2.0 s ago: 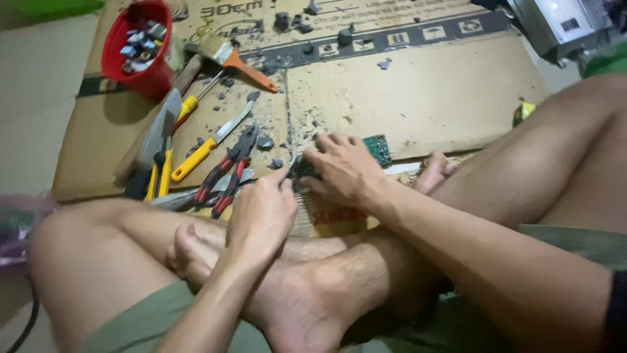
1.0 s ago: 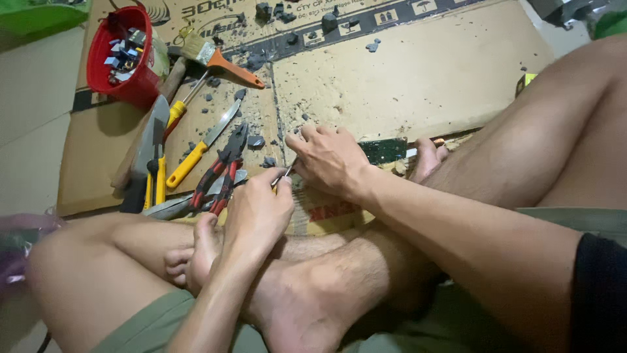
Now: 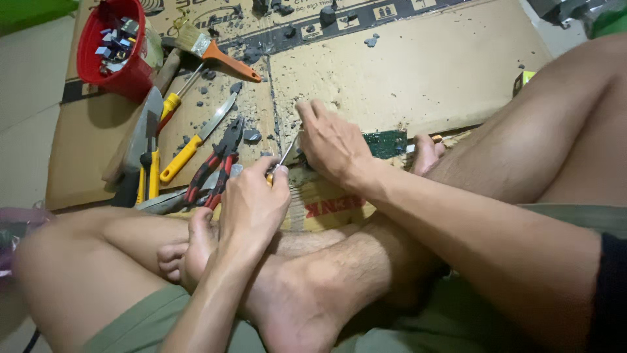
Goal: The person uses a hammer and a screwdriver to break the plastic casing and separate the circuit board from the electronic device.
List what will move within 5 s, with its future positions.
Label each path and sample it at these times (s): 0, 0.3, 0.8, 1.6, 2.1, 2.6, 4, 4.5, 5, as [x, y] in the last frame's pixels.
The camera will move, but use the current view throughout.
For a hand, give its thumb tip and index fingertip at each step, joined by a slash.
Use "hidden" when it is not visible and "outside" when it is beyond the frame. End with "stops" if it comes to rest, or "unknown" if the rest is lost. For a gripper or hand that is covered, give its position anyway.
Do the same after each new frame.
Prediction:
green circuit board: [355, 150] [356, 149] [354, 149] [344, 142] [337, 152] stops
left hand: [280, 175]/[281, 170] [286, 177]/[287, 175] [288, 178]/[290, 175] [276, 176]/[288, 169] [274, 181]/[285, 177] [276, 194]/[287, 196] [283, 193]/[289, 181] [286, 193]/[295, 192] [283, 198]/[291, 177]
right hand: [311, 132]/[299, 112] [319, 157]/[321, 142] [315, 154]/[323, 148] [329, 155]/[331, 133] [320, 165]/[319, 142] [321, 167]/[318, 142] [324, 169]/[320, 144] [324, 168]/[316, 144] [321, 168]/[315, 143]

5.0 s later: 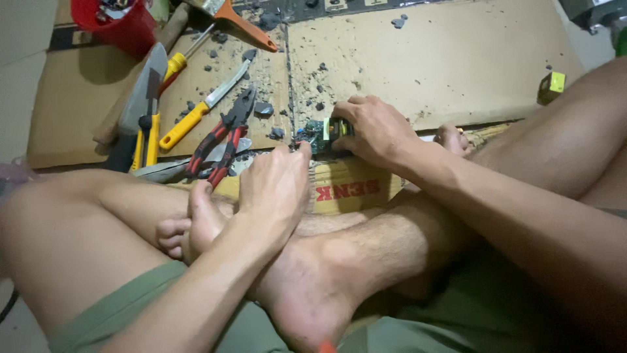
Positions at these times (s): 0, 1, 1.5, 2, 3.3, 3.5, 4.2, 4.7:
green circuit board: [355, 132] [354, 135] [351, 139] [351, 132] [351, 116] [363, 85] [359, 131] [354, 140]
small flathead screwdriver: [295, 150] [301, 150] [307, 142] [295, 146] [291, 126] [288, 130] [296, 144] [306, 161]
left hand: [296, 175]/[305, 154] [314, 166]/[317, 158] [317, 176]/[311, 166] [300, 185]/[304, 158] [287, 132]/[296, 123] [287, 136]/[292, 126] [299, 149]/[303, 137] [305, 174]/[311, 151]
right hand: [337, 148]/[332, 121] [341, 148]/[334, 121] [342, 152]/[335, 131] [334, 147]/[332, 124] [319, 123]/[336, 107] [336, 120]/[338, 84] [319, 132]/[353, 113] [326, 126]/[353, 146]

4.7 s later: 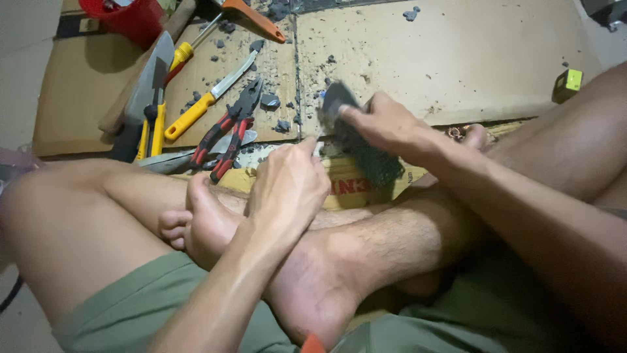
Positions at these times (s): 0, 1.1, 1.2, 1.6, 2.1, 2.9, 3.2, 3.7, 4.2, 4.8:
small flathead screwdriver: [312, 155] [319, 127] [321, 127] [323, 126] [330, 123] [325, 122] [325, 123] [315, 134] stops
left hand: [310, 168]/[317, 146] [330, 153]/[334, 153] [325, 152]/[338, 148] [333, 154]/[340, 154] [334, 147]/[331, 142] [347, 140]/[329, 128] [331, 136]/[334, 128] [320, 144]/[329, 128] [316, 144]/[326, 129] [319, 152]/[331, 140]
right hand: [333, 120]/[359, 141] [342, 108]/[343, 137] [346, 110]/[344, 136] [342, 101]/[344, 132] [357, 101]/[356, 121] [355, 98]/[350, 123] [361, 95]/[348, 130] [360, 97]/[352, 131] [356, 96]/[346, 129] [360, 96]/[354, 126]

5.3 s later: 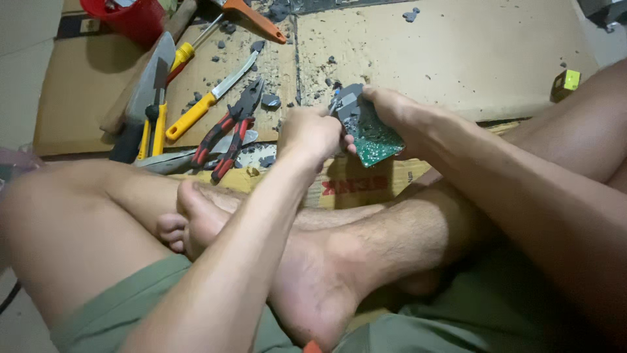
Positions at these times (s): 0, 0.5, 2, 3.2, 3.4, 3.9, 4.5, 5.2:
green circuit board: [366, 126] [365, 123] [370, 130] [370, 129] [379, 134] [380, 117] [357, 130] [356, 128]
small flathead screwdriver: [327, 116] [322, 119] [314, 121] [305, 129] [305, 127] [298, 121] [305, 133] [313, 129]
left hand: [334, 135]/[339, 121] [334, 141]/[334, 132] [318, 142]/[326, 142] [304, 136]/[311, 121] [307, 133]/[310, 117] [305, 124]/[300, 111] [308, 139]/[311, 133] [324, 139]/[332, 137]
right hand: [352, 96]/[348, 121] [353, 99]/[347, 124] [346, 110]/[349, 144] [347, 105]/[366, 122] [330, 149]/[369, 92] [377, 83]/[364, 92] [337, 132]/[349, 113] [334, 141]/[346, 118]

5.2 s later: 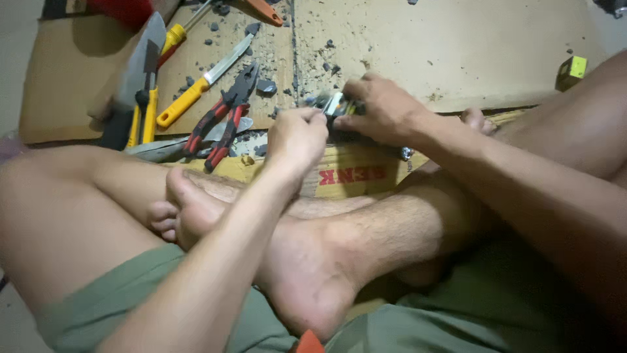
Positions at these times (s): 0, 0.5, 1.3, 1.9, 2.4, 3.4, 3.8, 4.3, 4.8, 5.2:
small flathead screwdriver: [312, 118] [305, 137] [302, 130] [298, 136] [297, 137] [308, 126] [306, 130] [297, 134] [295, 131] [300, 127]
left hand: [323, 129]/[331, 127] [303, 151]/[310, 158] [304, 148]/[302, 141] [302, 161]/[300, 148] [298, 163]/[300, 153] [310, 158]/[311, 156] [307, 152]/[309, 150] [301, 166]/[304, 154] [298, 160]/[300, 145] [306, 133]/[311, 134]

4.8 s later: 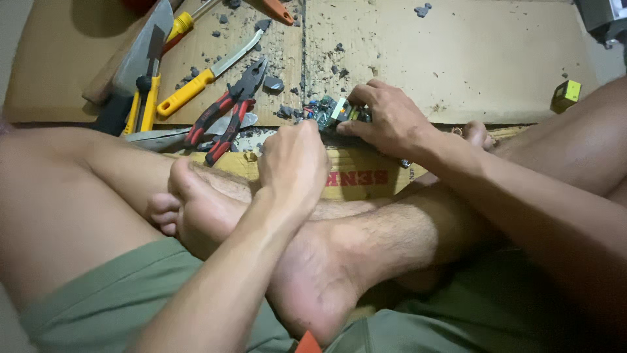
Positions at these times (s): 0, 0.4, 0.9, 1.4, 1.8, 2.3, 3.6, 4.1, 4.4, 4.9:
small flathead screwdriver: [306, 127] [312, 124] [309, 125] [311, 127] [309, 126] [309, 123] [304, 112] [317, 105] [306, 130] [295, 113]
left hand: [307, 157]/[308, 142] [318, 130]/[321, 132] [311, 133]/[312, 125] [314, 135]/[316, 126] [314, 133]/[317, 124] [310, 141]/[313, 136] [314, 109]/[314, 118] [327, 116]/[320, 121] [313, 137]/[309, 140] [295, 122]/[297, 111]
right hand: [341, 131]/[351, 109] [339, 131]/[354, 106] [338, 128]/[353, 105] [341, 129]/[354, 106] [341, 128]/[353, 105] [342, 129]/[352, 106] [341, 128]/[351, 104] [334, 140]/[338, 118] [337, 130]/[350, 110] [344, 113]/[359, 100]

